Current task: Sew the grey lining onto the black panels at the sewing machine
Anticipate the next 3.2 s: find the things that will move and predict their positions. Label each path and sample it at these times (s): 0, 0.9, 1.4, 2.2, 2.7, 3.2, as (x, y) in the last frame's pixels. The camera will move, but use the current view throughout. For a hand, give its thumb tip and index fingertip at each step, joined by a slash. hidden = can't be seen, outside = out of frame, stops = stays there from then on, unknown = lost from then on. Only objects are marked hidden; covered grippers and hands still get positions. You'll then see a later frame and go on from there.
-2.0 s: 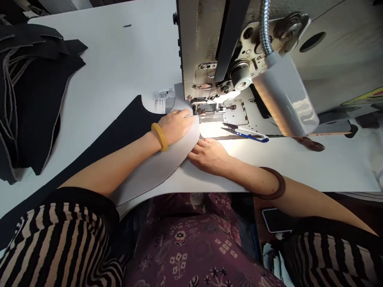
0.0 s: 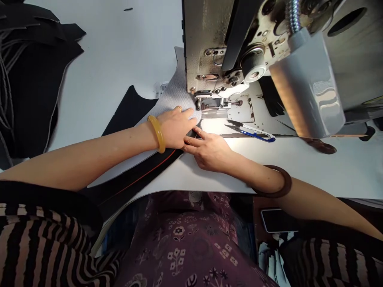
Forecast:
grey lining piece: (165, 108) (169, 107) (169, 104) (171, 98) (171, 92) (172, 87)
black panel with orange piping: (123, 179) (120, 179) (129, 176) (143, 173) (150, 166) (156, 157)
right hand: (194, 151)/(178, 146) (191, 155)/(182, 146) (185, 160)/(186, 143) (184, 162)/(187, 145) (185, 163)/(186, 145) (184, 164)/(183, 147)

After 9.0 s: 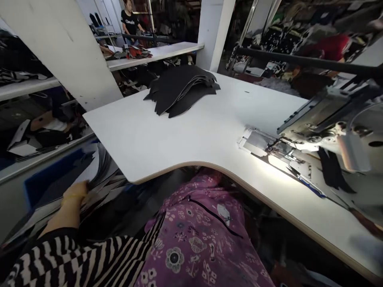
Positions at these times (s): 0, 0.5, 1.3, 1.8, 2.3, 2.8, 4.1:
grey lining piece: hidden (172, 82) (212, 72) (219, 131) (234, 143) (227, 161) (236, 157)
black panel with orange piping: hidden (226, 140) (207, 136) (192, 145) (209, 129) (211, 131) (221, 128)
left hand: (89, 181)/(86, 183) (154, 100)/(153, 99) (206, 98)/(204, 91) (225, 144)/(231, 141) (248, 156)/(255, 157) (255, 153)/(256, 153) (263, 154)/(265, 151)

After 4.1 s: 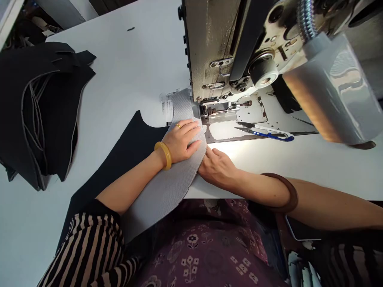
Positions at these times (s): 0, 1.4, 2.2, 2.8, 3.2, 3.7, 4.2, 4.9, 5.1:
grey lining piece: (174, 174) (173, 167) (171, 132) (171, 125) (172, 121) (174, 119) (177, 115) (178, 112) (178, 111)
black panel with orange piping: (117, 163) (121, 150) (129, 147) (128, 148) (135, 189) (129, 190) (141, 189) (149, 188) (152, 185)
left hand: (199, 140)/(201, 129) (203, 131)/(207, 124) (189, 154)/(205, 142) (197, 144)/(208, 136) (196, 140)/(202, 135) (195, 145)/(200, 136) (200, 140)/(202, 135) (201, 145)/(203, 136) (199, 144)/(204, 134)
right hand: (203, 158)/(201, 163) (205, 154)/(202, 156) (198, 158)/(191, 153) (199, 161)/(186, 156) (200, 159)/(190, 152) (196, 163)/(192, 148) (200, 164)/(192, 152) (205, 161)/(192, 150) (204, 163)/(193, 149)

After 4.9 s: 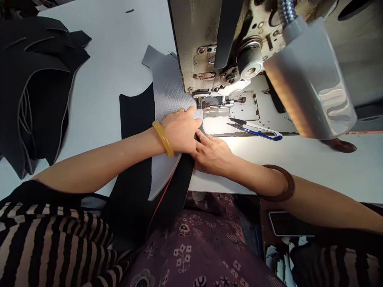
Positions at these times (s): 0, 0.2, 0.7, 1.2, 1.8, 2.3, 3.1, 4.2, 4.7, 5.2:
grey lining piece: (170, 104) (170, 102) (171, 96) (170, 89) (171, 83) (168, 77) (166, 65) (154, 55) (151, 51) (144, 94)
black panel with orange piping: (136, 177) (139, 175) (150, 169) (155, 158) (155, 133) (156, 126) (159, 111) (162, 115) (164, 121) (96, 144)
left hand: (191, 139)/(194, 130) (189, 137)/(195, 128) (191, 137)/(193, 132) (191, 134)/(193, 134) (193, 134)/(193, 137) (189, 131)/(189, 138) (189, 119)/(190, 121) (193, 120)/(192, 117) (189, 124)/(189, 110) (120, 152)/(133, 148)
right hand: (194, 155)/(182, 144) (194, 157)/(184, 142) (197, 160)/(184, 146) (191, 165)/(186, 148) (186, 167)/(182, 153) (184, 167)/(181, 155) (189, 154)/(181, 142) unknown

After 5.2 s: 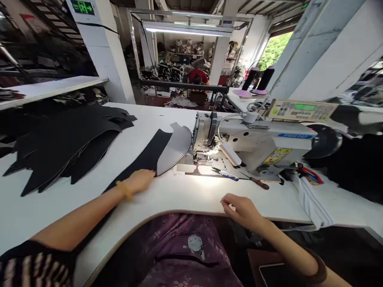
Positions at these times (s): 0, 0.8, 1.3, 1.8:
grey lining piece: (175, 146) (54, 280) hidden hidden
black panel with orange piping: (136, 166) outside hidden hidden
right hand: (224, 201)/(222, 207) (184, 204)/(184, 198) (184, 204)/(182, 199) (183, 202)/(179, 198)

